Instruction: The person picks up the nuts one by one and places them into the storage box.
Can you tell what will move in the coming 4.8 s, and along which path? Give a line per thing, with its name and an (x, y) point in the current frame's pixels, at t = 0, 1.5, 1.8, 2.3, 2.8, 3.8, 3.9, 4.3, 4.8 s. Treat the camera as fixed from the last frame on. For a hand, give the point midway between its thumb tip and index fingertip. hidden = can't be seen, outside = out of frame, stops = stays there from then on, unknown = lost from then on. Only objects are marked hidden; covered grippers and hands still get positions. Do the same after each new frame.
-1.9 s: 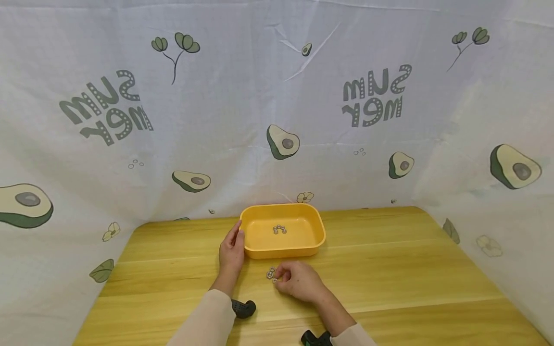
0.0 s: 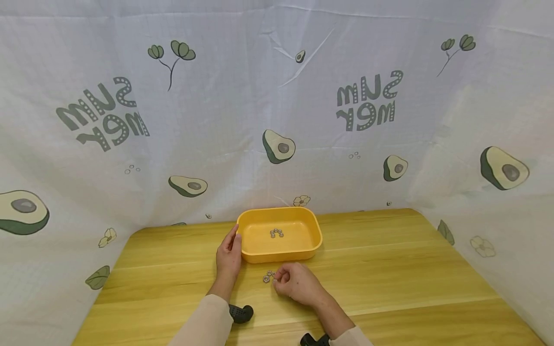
small silver hex nut: (277, 281) (277, 232) (276, 235) hidden hidden (278, 238) stops
right hand: (284, 287) (287, 234) (286, 238) (287, 234) (283, 240) (283, 279) stops

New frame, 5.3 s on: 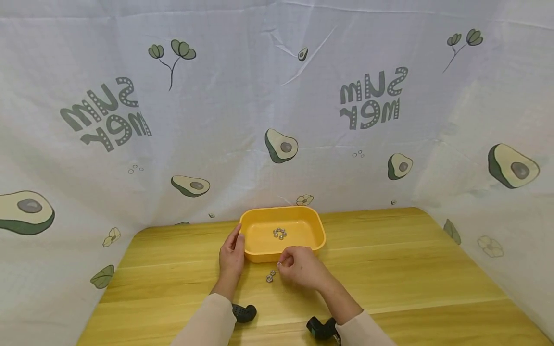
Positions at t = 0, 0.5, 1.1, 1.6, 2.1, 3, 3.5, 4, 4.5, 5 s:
small silver hex nut: (280, 264) (288, 234) stops
right hand: (290, 270) (298, 241) (296, 232) (296, 232) (296, 231) (285, 235) (283, 265) (282, 277) (282, 279) (284, 282)

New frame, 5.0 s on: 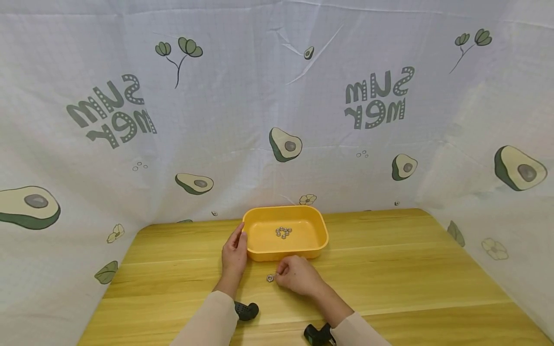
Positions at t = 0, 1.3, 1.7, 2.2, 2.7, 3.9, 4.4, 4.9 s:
small silver hex nut: (276, 275) (276, 233) stops
right hand: (287, 282) (285, 237) (283, 235) (281, 233) (281, 223) (279, 282) stops

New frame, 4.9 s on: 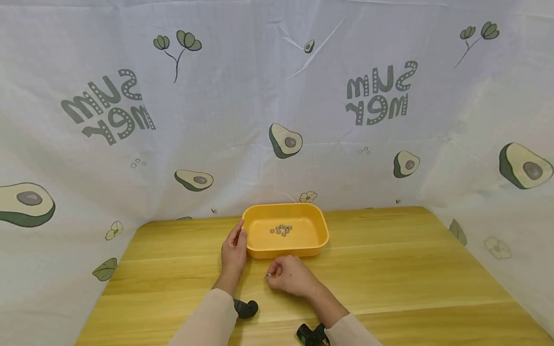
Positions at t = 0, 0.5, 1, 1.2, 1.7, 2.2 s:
small silver hex nut: (269, 275) (271, 259) (274, 239) (274, 234) stops
right hand: (277, 282) (280, 265) (283, 243) (283, 238) (284, 234) (283, 223)

